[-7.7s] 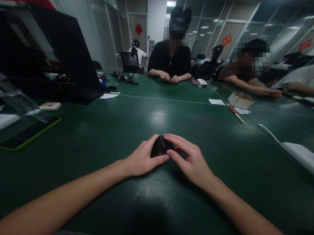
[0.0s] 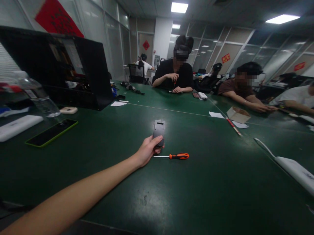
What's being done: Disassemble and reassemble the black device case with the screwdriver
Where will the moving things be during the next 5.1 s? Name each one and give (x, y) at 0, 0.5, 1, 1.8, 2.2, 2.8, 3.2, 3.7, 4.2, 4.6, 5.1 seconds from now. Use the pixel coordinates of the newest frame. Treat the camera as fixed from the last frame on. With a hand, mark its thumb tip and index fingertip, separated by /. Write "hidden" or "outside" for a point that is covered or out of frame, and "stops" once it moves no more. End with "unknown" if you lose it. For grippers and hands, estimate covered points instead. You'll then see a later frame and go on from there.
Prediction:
black device body with green circuit board: (158, 136) (160, 134) (160, 130) (161, 127) (160, 125) (163, 126) (163, 126) (162, 127) (164, 128) (162, 129) (164, 131)
black device cover: (158, 134) (160, 133) (161, 130) (161, 126) (161, 125) (163, 126) (164, 126) (162, 127) (164, 129) (162, 129) (164, 132)
orange and black screwdriver: (173, 157) (173, 157) (173, 157) (188, 135) (178, 149) (179, 151) (178, 152) (178, 153) (179, 156) (182, 153) (184, 156)
left hand: (163, 136)/(165, 140) (162, 134)/(164, 139) (160, 127)/(162, 135) (166, 128)/(163, 131) (165, 130)/(162, 126) (166, 132)/(164, 127) (166, 132)/(164, 127) (166, 133)/(163, 127) (168, 135)/(164, 129) (168, 137)/(163, 131) (169, 141)/(164, 133)

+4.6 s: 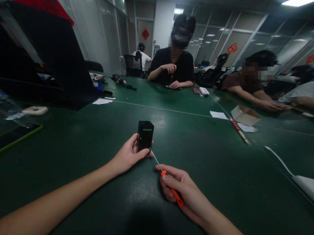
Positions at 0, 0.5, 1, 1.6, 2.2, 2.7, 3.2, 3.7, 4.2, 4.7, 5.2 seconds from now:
black device body with green circuit board: (145, 137) (147, 140) (148, 142) (147, 139) (152, 145) (151, 146) (150, 146) (150, 149) (149, 148) (149, 147) (148, 145)
black device cover: (145, 138) (148, 140) (149, 143) (147, 139) (151, 143) (149, 144) (148, 144) (149, 147) (148, 146) (148, 145) (148, 143)
orange and black screwdriver: (165, 177) (169, 182) (165, 167) (181, 172) (167, 180) (165, 170) (170, 176) (171, 184) (168, 178) (166, 182) (175, 168)
left hand: (151, 149)/(147, 139) (152, 154)/(148, 142) (152, 156)/(149, 145) (151, 149)/(149, 143) (153, 154)/(151, 148) (150, 151)/(149, 148) (152, 152)/(149, 148) (150, 156)/(147, 146) (149, 155)/(146, 145) (149, 154)/(147, 144) (148, 144)/(153, 144)
right hand: (161, 175)/(155, 168) (162, 175)/(155, 170) (168, 178)/(159, 164) (169, 163)/(163, 156) (163, 172)/(154, 164) (165, 169)/(157, 162) (160, 174)/(157, 164) (164, 173)/(155, 170) (160, 175)/(155, 169) (158, 180)/(154, 162) (165, 171)/(169, 167)

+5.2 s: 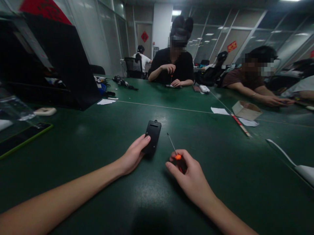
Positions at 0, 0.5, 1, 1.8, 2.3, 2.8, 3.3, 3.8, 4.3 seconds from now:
black device body with green circuit board: (152, 138) (160, 158) (155, 159) (157, 160) (157, 162) (158, 165) (161, 171) stops
black device cover: (152, 137) (159, 157) (155, 157) (157, 159) (157, 160) (158, 163) (160, 169) stops
orange and black screwdriver: (178, 157) (183, 162) (188, 154) (189, 160) (184, 164) (187, 162) (179, 162) (184, 161) (188, 151)
left hand: (151, 138)/(157, 138) (160, 157)/(157, 133) (164, 165)/(163, 152) (164, 167)/(163, 154) (163, 168)/(162, 155) (163, 172)/(164, 157) (163, 181)/(169, 161) stops
right hand: (168, 161)/(173, 159) (168, 160)/(174, 162) (179, 154)/(178, 153) (188, 165)/(175, 158) (181, 169)/(174, 160) (185, 165)/(179, 156) (177, 165)/(174, 160) (184, 164)/(178, 157) (187, 155)/(187, 150)

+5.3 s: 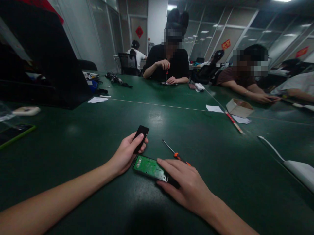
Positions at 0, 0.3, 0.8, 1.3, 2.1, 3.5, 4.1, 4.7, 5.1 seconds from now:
black device body with green circuit board: (151, 169) (161, 157) (157, 158) (158, 165) (163, 163) (163, 165) (157, 180) (160, 179) (160, 179)
black device cover: (140, 139) (142, 142) (140, 141) (142, 145) (144, 145) (139, 137) (155, 175) (159, 171) (160, 173)
left hand: (143, 133)/(148, 136) (146, 138)/(151, 138) (149, 145)/(151, 140) (151, 148)/(154, 143) (153, 150)/(156, 143) (137, 128)/(146, 127) (157, 191)/(166, 157) (159, 185)/(163, 161) (159, 187)/(166, 162)
right hand: (162, 181)/(157, 160) (174, 171)/(173, 152) (165, 170)/(161, 152) (161, 175)/(159, 152) (167, 167)/(165, 152) (165, 167)/(163, 153) (160, 177)/(153, 165) stops

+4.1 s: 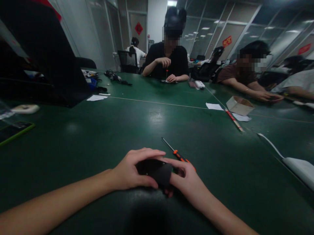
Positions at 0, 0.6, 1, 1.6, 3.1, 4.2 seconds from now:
black device body with green circuit board: (157, 176) (160, 175) (160, 175) (160, 167) (160, 162) (157, 163)
black device cover: (155, 172) (159, 168) (160, 170) (160, 162) (160, 160) (157, 162)
left hand: (157, 187)/(165, 154) (159, 181)/(163, 158) (159, 183)/(166, 159) (159, 172)/(164, 152) (158, 158)/(159, 150) (158, 164)/(154, 139)
right hand: (159, 173)/(153, 162) (162, 172)/(154, 162) (162, 174)/(154, 163) (177, 150)/(160, 157) (164, 163)/(162, 150) (159, 170)/(158, 169)

